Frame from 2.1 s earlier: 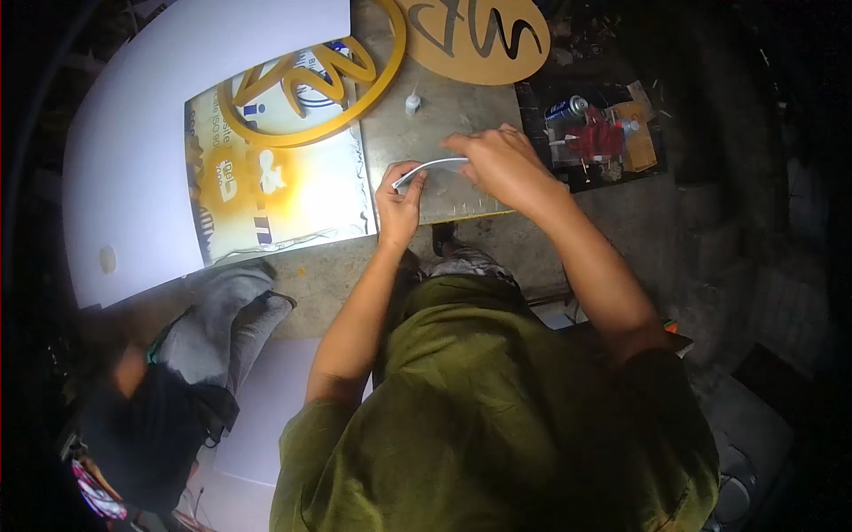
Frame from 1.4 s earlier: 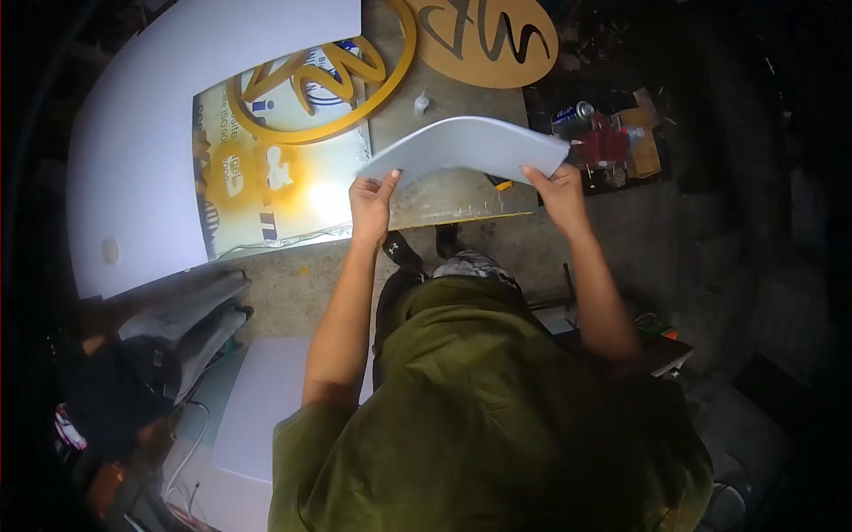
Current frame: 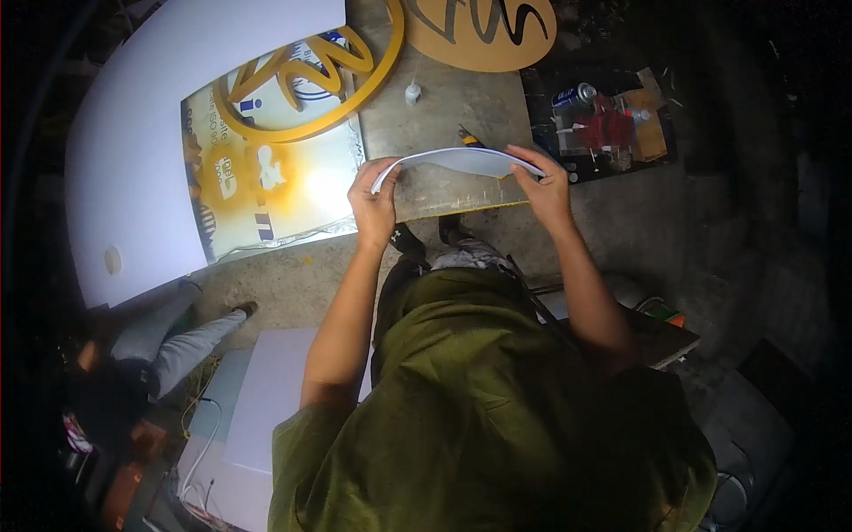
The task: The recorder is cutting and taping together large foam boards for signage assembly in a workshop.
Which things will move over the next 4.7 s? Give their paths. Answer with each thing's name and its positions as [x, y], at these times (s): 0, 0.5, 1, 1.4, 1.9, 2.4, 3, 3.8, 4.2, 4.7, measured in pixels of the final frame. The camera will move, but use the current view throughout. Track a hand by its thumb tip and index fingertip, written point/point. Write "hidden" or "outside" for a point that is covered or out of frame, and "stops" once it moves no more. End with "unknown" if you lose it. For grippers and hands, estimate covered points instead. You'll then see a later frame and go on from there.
stack of white paper sheets: [459, 158] [438, 168] [419, 150] [440, 140] [446, 142] [441, 141] [445, 142] stops
left hand: [397, 169]/[396, 161] [394, 160]/[399, 142] [394, 169]/[389, 155] [408, 165]/[407, 161] [411, 162]/[412, 151] [406, 160]/[408, 157] [410, 160]/[410, 156] stops
right hand: [513, 165]/[511, 148] [483, 170]/[479, 153] [485, 177]/[491, 171] [475, 156]/[471, 146] [472, 157]/[468, 144] [467, 156]/[463, 147] [469, 159]/[469, 154] stops

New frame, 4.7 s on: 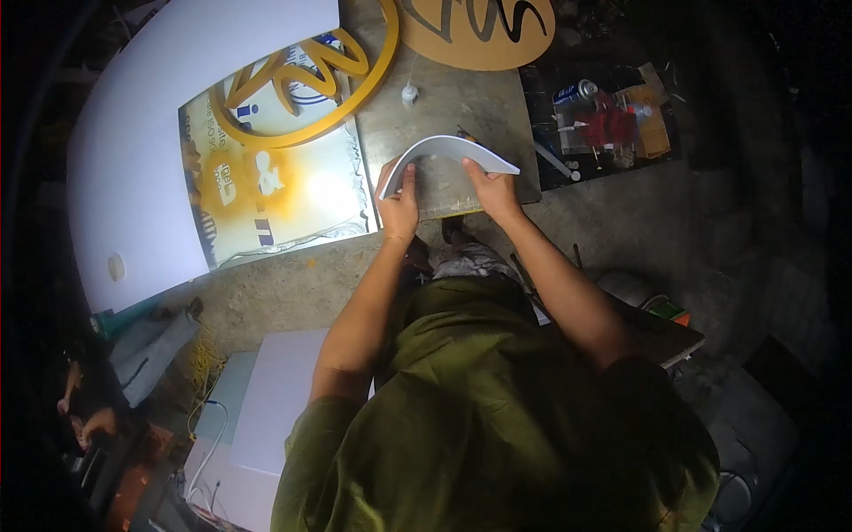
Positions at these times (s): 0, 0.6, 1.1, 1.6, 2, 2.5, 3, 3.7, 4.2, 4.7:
stack of white paper sheets: [445, 146] [443, 148] [443, 147] [442, 146] [442, 146] [442, 141] [444, 140] [440, 154] [439, 200] [435, 157]
left hand: [411, 168]/[409, 162] [411, 168]/[409, 163] [412, 169]/[409, 165] [412, 168]/[409, 164] [415, 170]/[410, 164] [407, 164]/[408, 159] [411, 163]/[409, 157] [407, 165]/[397, 157] [418, 203]/[409, 200] [404, 175]/[400, 168]
right hand: [463, 161]/[465, 156] [463, 163]/[464, 159] [460, 162]/[463, 157] [460, 160]/[463, 153] [462, 159]/[464, 154] [460, 155]/[465, 154] [459, 155]/[470, 153] [462, 181]/[465, 178] [466, 205]/[470, 196] [461, 173]/[458, 160]

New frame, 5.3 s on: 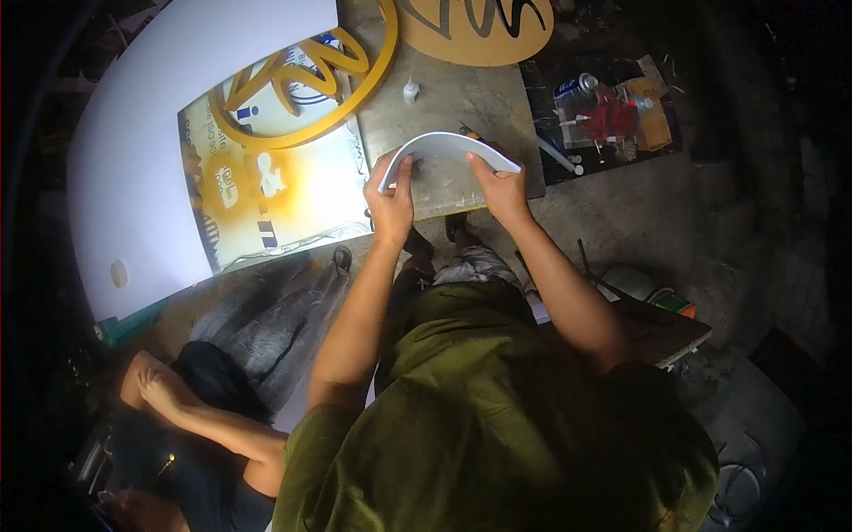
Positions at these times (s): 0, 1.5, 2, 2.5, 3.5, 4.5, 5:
stack of white paper sheets: [443, 144] [443, 144] [431, 141] [435, 199] [431, 179] [442, 143] [434, 137]
left hand: [408, 161]/[409, 155] [410, 162]/[407, 157] [409, 164]/[404, 164] [416, 208]/[409, 205] [414, 194]/[407, 190] [408, 165]/[408, 158] [409, 161]/[407, 155]
right hand: [468, 158]/[469, 152] [461, 157]/[464, 152] [464, 157]/[467, 153] [459, 195]/[469, 180] [464, 178]/[469, 167] [470, 155]/[465, 145] [473, 143]/[460, 109]

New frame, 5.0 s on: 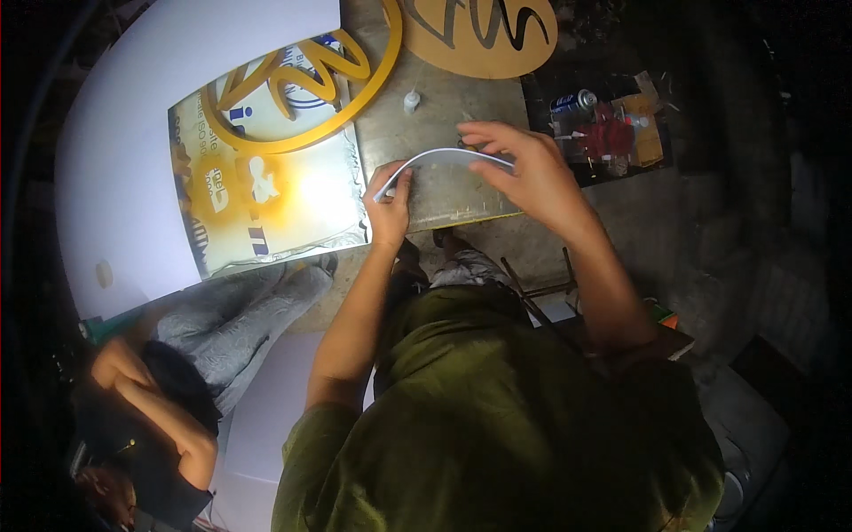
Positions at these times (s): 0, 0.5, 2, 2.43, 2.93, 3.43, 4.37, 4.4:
stack of white paper sheets: [437, 153] [435, 165] [454, 158] [454, 158] [455, 162] [453, 161] [445, 200] [446, 197]
left hand: [407, 173]/[406, 167] [395, 176]/[353, 159] [401, 191]/[400, 184] [401, 188]/[398, 184] [403, 190]/[399, 187] [402, 192]/[396, 187] [406, 209]/[389, 204] [406, 206]/[388, 201]
right hand: [479, 165]/[468, 129] [479, 146]/[475, 141] [491, 183]/[493, 180] [491, 180]/[493, 177] [493, 182]/[497, 183] [486, 183]/[489, 183] [488, 202]/[494, 188] [489, 196]/[495, 183]

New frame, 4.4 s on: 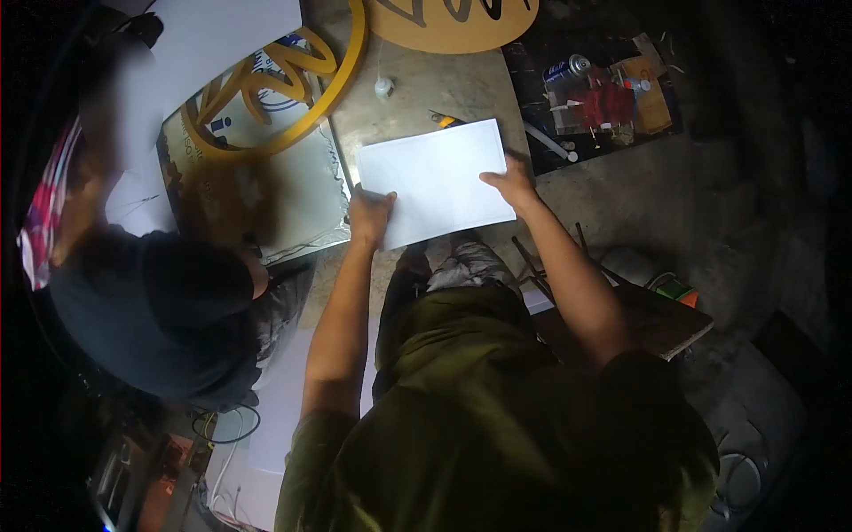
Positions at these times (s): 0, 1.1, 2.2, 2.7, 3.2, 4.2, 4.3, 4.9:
stack of white paper sheets: [435, 182] [426, 177] [423, 181] [429, 160] [441, 147] [424, 165] [427, 162] [447, 131]
yellow and black utility knife: [449, 121] [452, 112] [483, 102] stops
left hand: [394, 196]/[376, 192] [383, 192]/[358, 187] [382, 199]/[362, 190] [375, 201]/[364, 195] [389, 177]/[380, 176] [381, 178]/[380, 163] [378, 167]/[364, 155] [401, 158]/[401, 150]
right hand: [480, 177]/[487, 162] [495, 152]/[497, 137] [478, 170]/[495, 145] [486, 156]/[483, 148] [498, 147]/[501, 141] [480, 153]/[450, 131] [481, 150]/[452, 132] [482, 141]/[483, 133]

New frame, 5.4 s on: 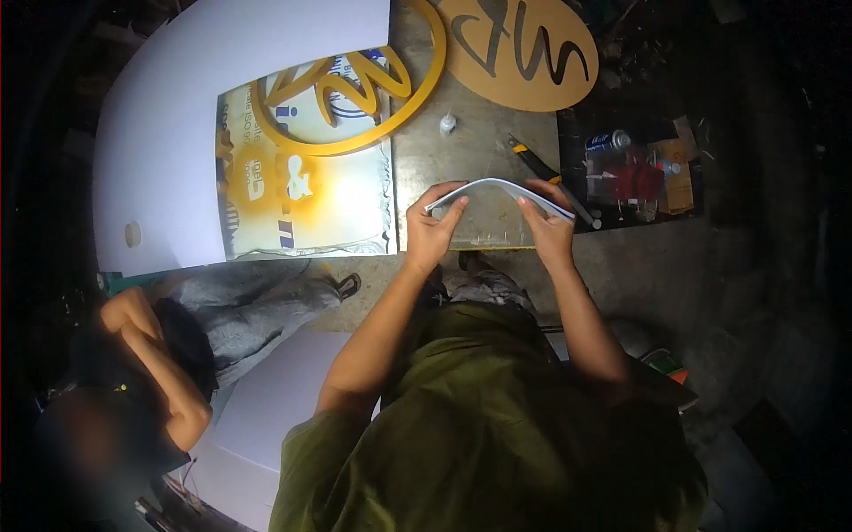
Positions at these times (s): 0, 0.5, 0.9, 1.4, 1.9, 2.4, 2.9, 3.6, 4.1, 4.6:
stack of white paper sheets: [498, 184] [503, 181] [501, 178] [499, 177] [500, 175] [475, 204] [467, 197] [468, 199] [460, 217] hidden
left hand: [464, 198]/[462, 189] [459, 194]/[457, 189] [457, 191]/[454, 189] [457, 192]/[450, 187] [458, 193]/[450, 188] [446, 215]/[433, 206] [445, 210]/[427, 182] [445, 243]/[429, 224] [399, 340]/[382, 334] [373, 400]/[365, 399]
right hand: [523, 196]/[527, 186] [517, 188]/[532, 177] [516, 187]/[524, 181] [510, 184]/[517, 181] [507, 185]/[516, 181] [495, 211]/[508, 199] [485, 200]/[510, 177] [501, 186]/[510, 163] [414, 245]/[399, 237] [351, 340]/[347, 345]

